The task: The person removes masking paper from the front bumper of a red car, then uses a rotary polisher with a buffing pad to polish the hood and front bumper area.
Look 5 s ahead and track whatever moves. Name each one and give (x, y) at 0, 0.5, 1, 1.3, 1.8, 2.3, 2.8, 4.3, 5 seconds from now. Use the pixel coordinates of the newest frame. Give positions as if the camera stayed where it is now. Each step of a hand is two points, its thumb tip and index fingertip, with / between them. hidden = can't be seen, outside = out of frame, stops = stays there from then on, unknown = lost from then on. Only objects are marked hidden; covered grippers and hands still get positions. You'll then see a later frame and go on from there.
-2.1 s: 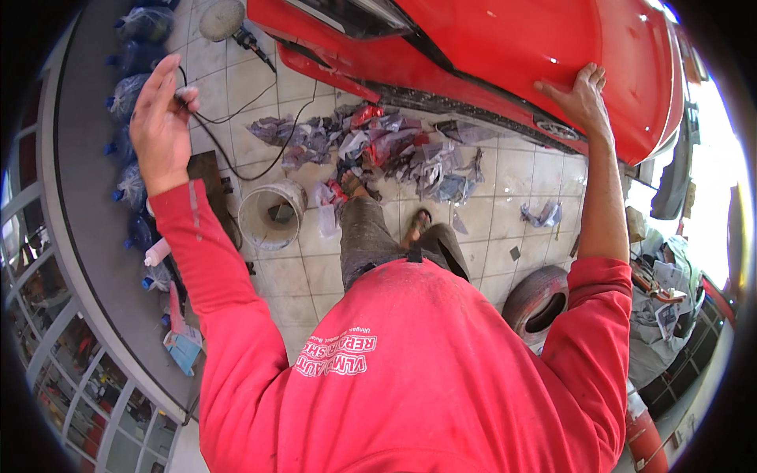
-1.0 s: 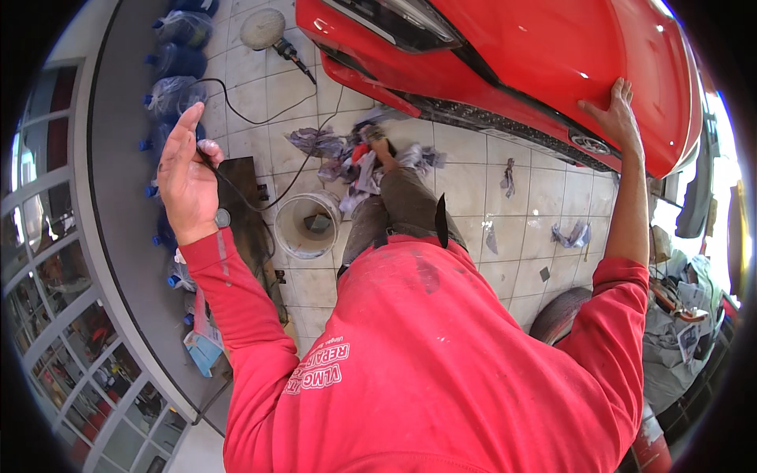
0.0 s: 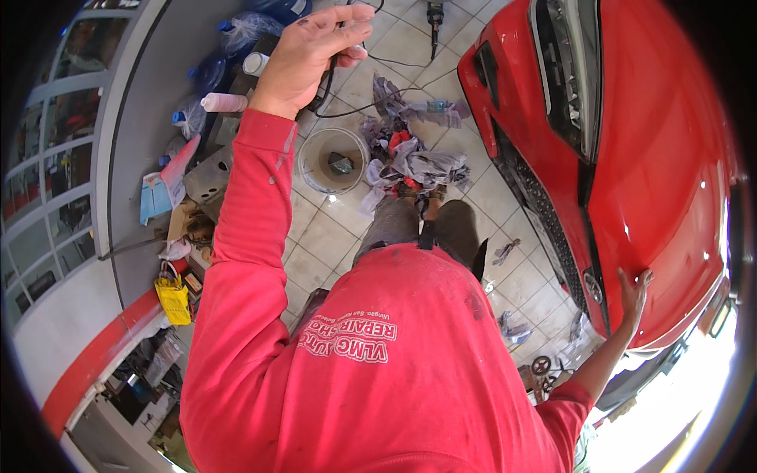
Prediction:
black power cord: (325, 115) (413, 151) (415, 166) (463, 136) (488, 143) (351, 145) (307, 72) (258, 16) outside
left hand: (356, 26)/(367, 21) (449, 23)/(445, 11) (401, 60)/(395, 41) (493, 29)/(481, 11) (547, 36)/(538, 21) (350, 38)/(354, 20) outside outside unknown
right hand: (618, 270)/(650, 271) (614, 240)/(658, 243) (616, 244)/(656, 250) (615, 264)/(647, 268) (596, 325)/(620, 334) (613, 214)/(648, 198) (582, 154)/(628, 154) (587, 182)/(628, 168) (568, 153)/(610, 166)

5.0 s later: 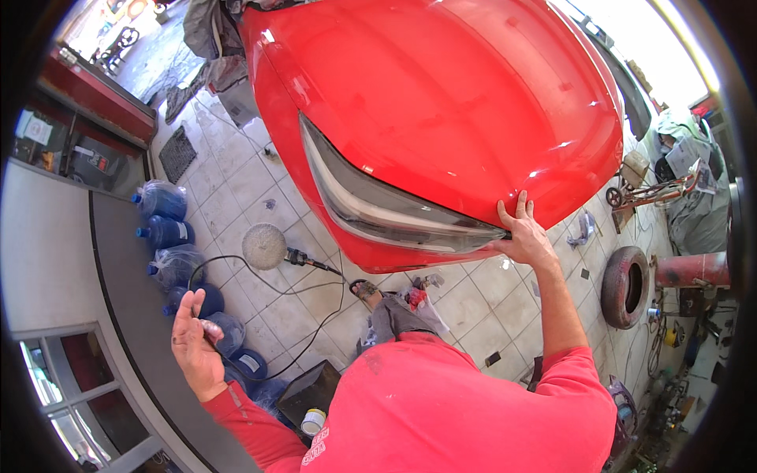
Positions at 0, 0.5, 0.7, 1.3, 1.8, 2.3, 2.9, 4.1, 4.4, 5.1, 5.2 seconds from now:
rotary polisher with wool buffing pad: (286, 253) (286, 253) (286, 253) (286, 253) (286, 253) (285, 251) (172, 264) (103, 265) (121, 278) (217, 296) (216, 296)
black power cord: (242, 260) (221, 258) (223, 253) (254, 229) (367, 248) (467, 252) (247, 159) (342, 332) stops
left hand: (194, 322)/(188, 296) (170, 296)/(162, 280) (180, 287)/(172, 268) (208, 255)/(206, 244) (254, 256)/(255, 253) (265, 248)/(268, 251) (164, 285)/(165, 282) (53, 272)/(73, 251) (56, 256)/(71, 227) (201, 270)/(199, 261) (205, 274)/(205, 266)
right hand: (490, 250)/(502, 200) (444, 230)/(466, 172) (443, 232)/(465, 176) (314, 284)/(309, 238) (287, 281)/(286, 284) (286, 177)/(295, 205) (197, 155)/(197, 163) (154, 266)/(139, 230) (178, 305)/(174, 263) (220, 315)/(228, 315) (228, 315)/(238, 320)

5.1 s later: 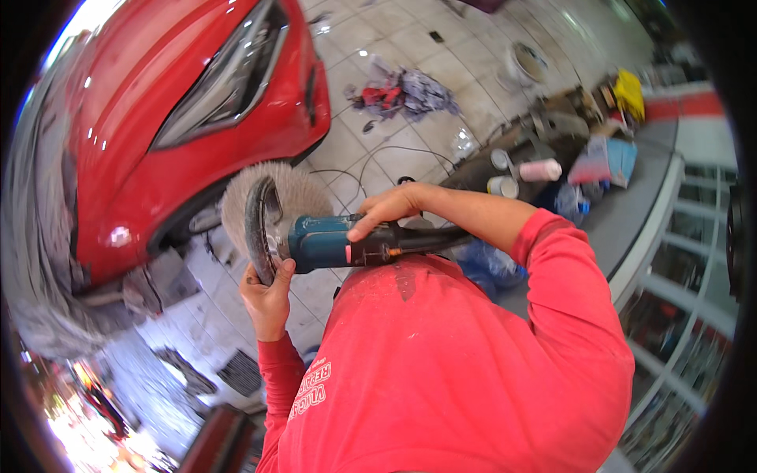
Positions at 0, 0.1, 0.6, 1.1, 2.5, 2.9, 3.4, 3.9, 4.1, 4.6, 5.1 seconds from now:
rotary polisher with wool buffing pad: (322, 241) (324, 249) (322, 255) (337, 246) (352, 224) (346, 235) (397, 213) (377, 220) (354, 231) (354, 248) (369, 254)
left hand: (289, 263)/(279, 269) (298, 263)/(289, 266) (305, 262)/(297, 263) (298, 241)/(313, 255) (371, 283)/(374, 271) (362, 296)/(368, 282) (408, 259)/(413, 251) (381, 280)/(382, 268) (370, 274)/(361, 264) (321, 241)/(318, 237) (373, 253)/(362, 249)
right hand: (349, 238)/(361, 245) (352, 232)/(371, 238) (515, 252)/(506, 255) (493, 254)/(494, 256) (475, 260)/(479, 256) (467, 268)/(473, 258) (456, 235)/(461, 223) (452, 241)/(453, 224) (432, 254)/(427, 230) (458, 246)/(444, 227) (443, 262)/(438, 241)

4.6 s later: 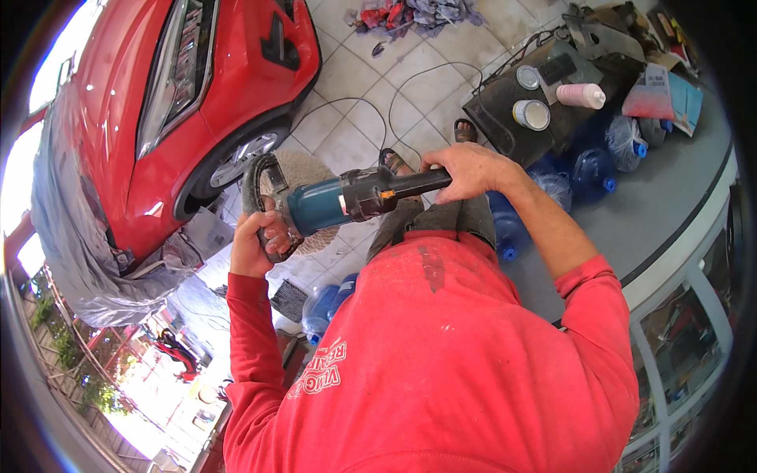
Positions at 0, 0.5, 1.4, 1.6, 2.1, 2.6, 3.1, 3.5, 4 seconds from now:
rotary polisher with wool buffing pad: (322, 205) (341, 207) (394, 189) (433, 166) (568, 222) (543, 212) (528, 192) (549, 207) (505, 188)
left hand: (267, 213)/(267, 208) (314, 224)/(304, 219) (400, 218)/(388, 206) (458, 221)/(457, 205) (500, 99)/(501, 90) (487, 117)/(494, 106) (497, 117)/(497, 113) (494, 135)/(483, 126) (332, 233)/(334, 244)
right hand: (440, 202)/(429, 174) (430, 215)/(430, 186) (441, 216)/(438, 170) (438, 214)/(429, 175) (551, 238)/(555, 217) (528, 234)/(542, 219) (513, 223)/(534, 206) (545, 226)/(533, 205) (530, 202)/(499, 195)

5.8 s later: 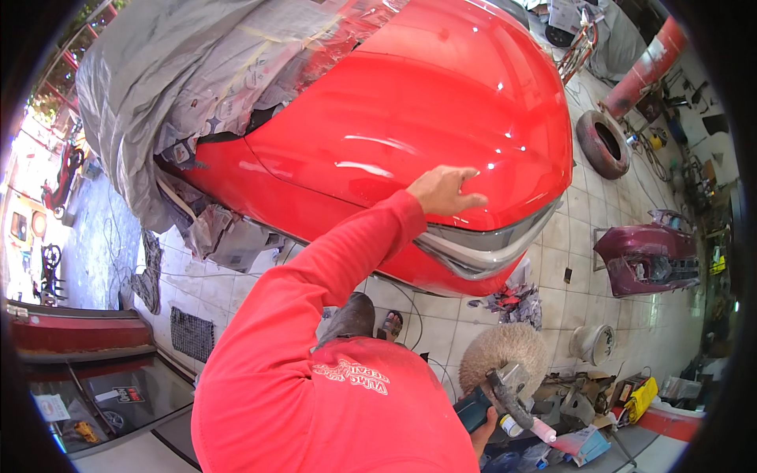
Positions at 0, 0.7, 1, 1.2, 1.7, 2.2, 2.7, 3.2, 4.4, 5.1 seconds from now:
rotary polisher with wool buffing pad: (487, 396) (440, 402) (453, 402) (472, 392) (511, 375) (524, 353) (514, 365) (468, 393) (544, 345) (514, 334)
left hand: (468, 182)/(458, 153) (449, 54)/(443, 36) (411, 20)/(397, 17) (415, 24)/(396, 20) (551, 98)/(534, 83) (476, 83)/(474, 70) (466, 198)/(464, 175) (427, 221)/(442, 180) (430, 138)/(420, 123) (371, 91)/(348, 71)
right hand: (495, 409)/(474, 398) (437, 421)/(420, 409) (454, 410)/(435, 401) (481, 396)/(459, 387) (524, 379)/(498, 375) (533, 361)/(515, 359) (528, 372)/(506, 360) (480, 400)/(461, 387) (559, 331)/(541, 333) (535, 309)/(514, 313)

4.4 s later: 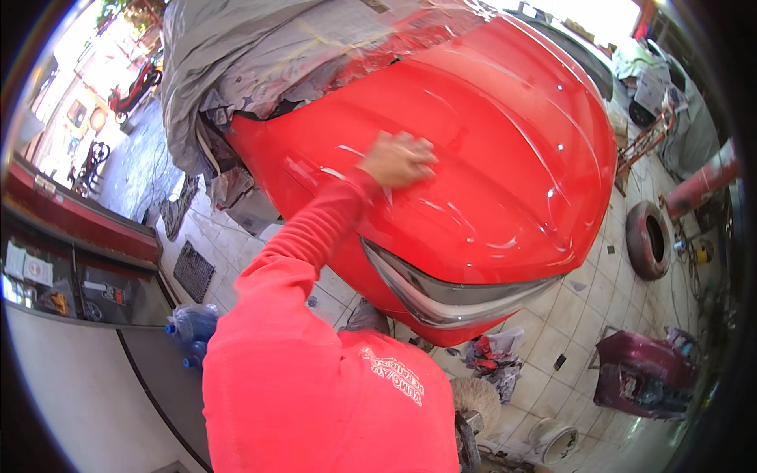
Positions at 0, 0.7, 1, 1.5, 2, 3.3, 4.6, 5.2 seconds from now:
rotary polisher with wool buffing pad: (471, 423) (435, 397) (425, 402) (410, 398) (426, 417) (381, 222) (401, 219) (471, 265)
left hand: (427, 172)/(427, 156) (384, 112)/(373, 88) (446, 85)/(434, 67) (517, 86)/(507, 77) (503, 209)/(530, 192) (397, 192)/(391, 160) (420, 170)/(419, 149) (521, 234)/(520, 209)
right hand: (492, 417)/(476, 411) (465, 383)/(449, 377) (488, 393)/(471, 387) (476, 397)/(457, 391) (437, 425)/(423, 407) (392, 348)/(409, 326) (394, 331)/(410, 313) (485, 353)/(450, 352)

